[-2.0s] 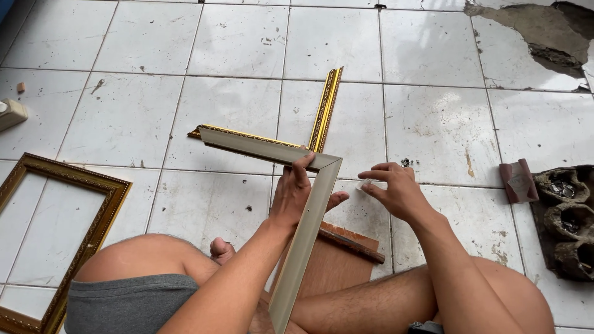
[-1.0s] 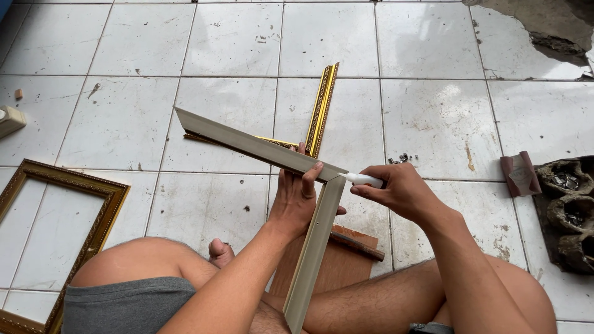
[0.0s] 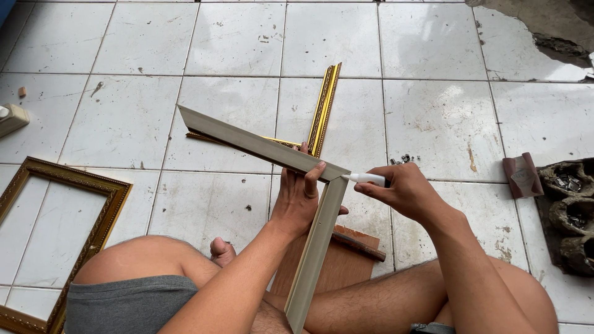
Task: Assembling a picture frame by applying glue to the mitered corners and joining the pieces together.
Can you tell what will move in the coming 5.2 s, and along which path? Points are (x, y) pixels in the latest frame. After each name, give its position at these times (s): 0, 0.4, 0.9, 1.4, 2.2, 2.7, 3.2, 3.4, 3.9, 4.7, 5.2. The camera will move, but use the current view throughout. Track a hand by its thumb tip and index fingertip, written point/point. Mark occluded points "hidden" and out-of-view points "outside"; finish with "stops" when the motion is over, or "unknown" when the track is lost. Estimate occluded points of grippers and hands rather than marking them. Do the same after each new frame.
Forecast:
L-shaped gold frame half: (337, 177) (336, 176) (336, 176) (329, 168) (341, 172) (339, 172) (340, 174) (341, 175) (316, 177) (361, 167) (358, 174)
L-shaped gold frame half: (313, 156) (313, 156) (313, 156) (313, 156) (313, 156) (313, 156) (313, 156) (313, 156) (313, 156) (313, 156) (296, 183)
small white glue bottle: (368, 179) (367, 179) (372, 177) (380, 167) hidden hidden hidden hidden hidden (372, 182) (372, 182)
left hand: (348, 213)/(322, 165) (347, 213)/(321, 164) (347, 212)/(321, 163) (345, 204)/(311, 159) (353, 211)/(324, 162) (331, 188)/(327, 161) (327, 183)/(327, 163) (355, 208)/(327, 165) (349, 192)/(318, 142) (303, 166)/(294, 144) (302, 195)/(293, 175)
right hand: (363, 187)/(362, 184) (362, 188)/(361, 185) (369, 184)/(367, 180) (376, 175)/(375, 161) (352, 153)/(369, 136) (346, 157)/(372, 132) (331, 167)/(357, 139) (360, 151)/(370, 137) (350, 163)/(341, 152) (415, 135)/(385, 146) (405, 136)/(376, 150)

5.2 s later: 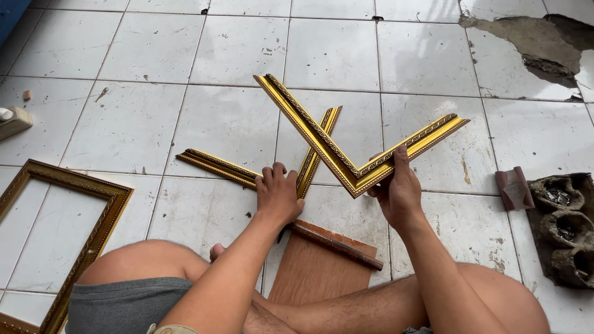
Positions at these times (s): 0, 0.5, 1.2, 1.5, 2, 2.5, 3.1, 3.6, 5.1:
L-shaped gold frame half: (356, 184) (386, 187) (339, 112) (345, 97) stops
L-shaped gold frame half: (296, 191) (257, 174) (257, 174) (258, 175) (206, 183) (220, 178) stops
left hand: (301, 203)/(293, 183) (319, 163)/(329, 142) (324, 192)/(320, 142) (301, 195)/(303, 157) (284, 198)/(295, 184) (293, 201)/(309, 191) (303, 205)/(314, 193) (312, 207)/(317, 192) (312, 205)/(320, 187)
right hand: (402, 148)/(374, 160) (399, 146)/(368, 163) (337, 178)/(306, 205) (336, 183)/(324, 184) (330, 194)/(330, 191) (333, 201)/(341, 190) (333, 198)/(340, 205) stops

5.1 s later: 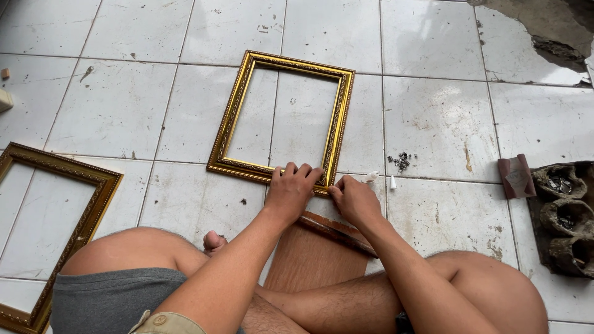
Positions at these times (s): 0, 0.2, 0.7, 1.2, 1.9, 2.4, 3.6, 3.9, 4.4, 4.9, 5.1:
L-shaped gold frame half: (347, 76) (348, 76) (348, 76) (346, 75) (321, 66) stops
L-shaped gold frame half: (215, 164) (215, 165) (215, 165) (214, 165) (203, 170) stops
small white glue bottle: (370, 177) (370, 177) (370, 177) (370, 177) (362, 173) (344, 192) (336, 193) (336, 192) (337, 192) (363, 162) (366, 167)
left hand: (309, 192)/(318, 173) (310, 191)/(329, 173) (310, 189)/(332, 177) (314, 186)/(335, 184) (303, 178)/(323, 174) (302, 181)/(324, 174) (303, 180)/(322, 175) (303, 181)/(323, 175) (303, 180)/(323, 175) (302, 179)/(323, 174) (306, 184)/(326, 178)
right hand: (333, 186)/(338, 192) (336, 192)/(333, 194) (337, 213)/(327, 197) (333, 220)/(326, 223) (354, 178)/(355, 175) (343, 199)/(346, 190) (337, 200)/(343, 195) (337, 198)/(343, 194) (336, 198)/(343, 195) (359, 169)/(364, 160) (363, 172)/(366, 160)

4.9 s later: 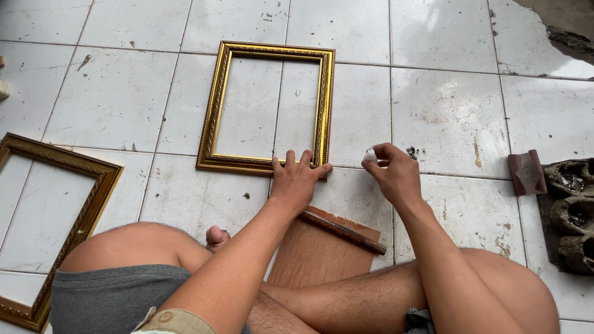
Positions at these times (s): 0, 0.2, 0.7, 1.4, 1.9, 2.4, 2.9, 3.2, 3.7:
L-shaped gold frame half: (328, 56) (328, 56) (328, 56) (328, 56) (328, 56) (328, 56) (328, 56) (330, 58) (307, 53)
L-shaped gold frame half: (204, 162) (204, 162) (204, 162) (204, 162) (204, 162) (204, 162) (204, 162) (208, 167) (200, 178)
right hand: (365, 164)/(370, 155) (369, 167)/(373, 154) (337, 187)/(349, 182) (334, 180)/(345, 181) (331, 184)/(345, 185) (339, 188)/(347, 184) (336, 187)/(340, 182) (334, 206)/(331, 206) (319, 218)/(328, 214)

